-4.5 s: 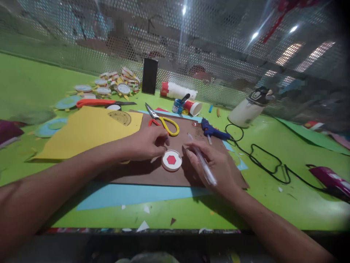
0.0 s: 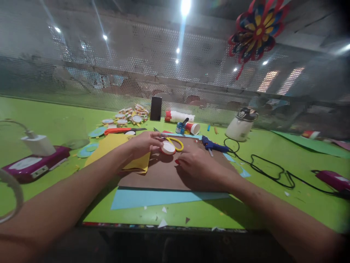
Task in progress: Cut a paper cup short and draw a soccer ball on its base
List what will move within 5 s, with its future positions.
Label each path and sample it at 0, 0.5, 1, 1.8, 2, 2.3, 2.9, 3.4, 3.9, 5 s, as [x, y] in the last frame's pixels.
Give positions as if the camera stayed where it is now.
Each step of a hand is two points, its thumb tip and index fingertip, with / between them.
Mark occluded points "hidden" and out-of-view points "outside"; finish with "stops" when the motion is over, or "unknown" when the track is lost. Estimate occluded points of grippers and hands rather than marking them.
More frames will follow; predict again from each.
white round paper cup base: [168, 148] [171, 163] [173, 163] [173, 163] [173, 163] [173, 163] [173, 163] [173, 163] [173, 163] [177, 164]
clear silver pen: hidden [186, 156] [186, 156] [186, 156] [186, 156] [186, 156] [186, 156] [186, 156] [186, 156] [194, 158]
small red paper hexagon: [177, 162] [206, 205] [215, 207] hidden hidden hidden hidden hidden hidden hidden
brown craft sheet: [174, 167] [174, 167] [174, 167] [192, 163] [192, 161] [191, 156] [189, 156] [190, 159] [187, 164] [187, 164]
light blue paper sheet: [162, 197] [162, 197] [183, 191] [181, 185] [182, 179] [182, 168] [181, 170] [181, 178] [166, 196] [166, 196]
left hand: [165, 147]/[170, 139] [172, 159]/[176, 155] [167, 195]/[171, 192] [165, 189]/[167, 186] [162, 177]/[166, 175] [162, 169]/[162, 168] [163, 172]/[165, 169] [162, 180]/[168, 175] [171, 177]/[169, 175] [178, 175]/[183, 151]
right hand: [182, 158]/[185, 166] [215, 205]/[208, 209] [219, 208]/[216, 211] [195, 209]/[198, 217] [194, 211]/[196, 215] [186, 192]/[187, 198] [189, 187]/[188, 192] [199, 199]/[196, 201] [210, 161]/[214, 165] [198, 157]/[198, 158]

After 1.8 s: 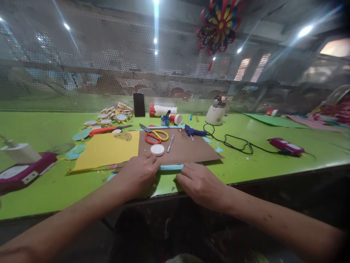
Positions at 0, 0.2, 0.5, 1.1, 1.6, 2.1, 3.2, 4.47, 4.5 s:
white round paper cup base: [157, 150] [157, 150] [157, 150] [157, 150] [157, 150] [157, 150] [163, 151] stops
clear silver pen: [171, 143] [171, 143] [171, 143] [171, 143] [171, 143] [171, 143] [177, 145] [187, 122] [187, 122]
light blue paper sheet: [168, 167] [169, 162] [167, 154] [166, 155] [167, 161] [156, 177] stops
left hand: [154, 172]/[156, 170] [151, 163]/[155, 161] [150, 156]/[150, 156] [150, 158]/[153, 157] [151, 165]/[156, 161] [157, 160]/[156, 160] [165, 159]/[167, 140] stops
right hand: [178, 180]/[182, 186] [177, 181]/[181, 185] [171, 170]/[173, 175] [175, 167]/[174, 172] [183, 174]/[181, 177] [190, 144]/[194, 147] [181, 143]/[181, 144] [187, 119]/[184, 122] [187, 119]/[184, 122]

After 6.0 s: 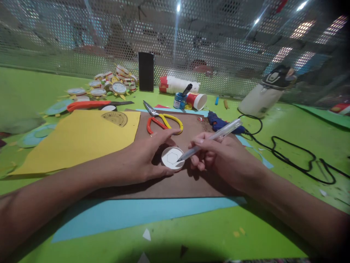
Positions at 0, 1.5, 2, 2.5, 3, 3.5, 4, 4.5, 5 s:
right hand: [193, 141]/[196, 151] [188, 147]/[193, 155] [187, 147]/[192, 156] [188, 147]/[192, 156] [188, 147]/[193, 156] [189, 143]/[193, 154] [194, 139]/[189, 146] [194, 140]/[189, 147] [193, 141]/[190, 150]

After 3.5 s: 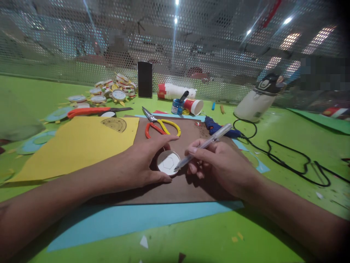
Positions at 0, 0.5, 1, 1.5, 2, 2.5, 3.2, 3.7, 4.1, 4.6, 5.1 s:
right hand: [185, 148]/[189, 159] [191, 144]/[186, 151] [190, 145]/[186, 151] [189, 146]/[187, 154] [188, 147]/[187, 156] [188, 148]/[187, 157] [188, 147]/[186, 157] [188, 148]/[187, 159] [190, 144]/[193, 158] stops

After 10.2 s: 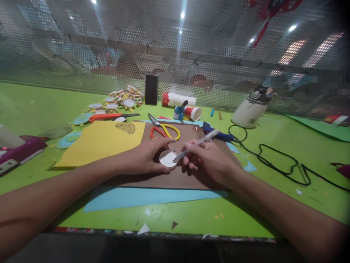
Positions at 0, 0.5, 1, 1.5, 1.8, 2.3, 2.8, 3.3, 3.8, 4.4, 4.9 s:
right hand: [184, 143]/[186, 154] [183, 147]/[185, 154] [182, 147]/[184, 153] [181, 149]/[183, 156] stops

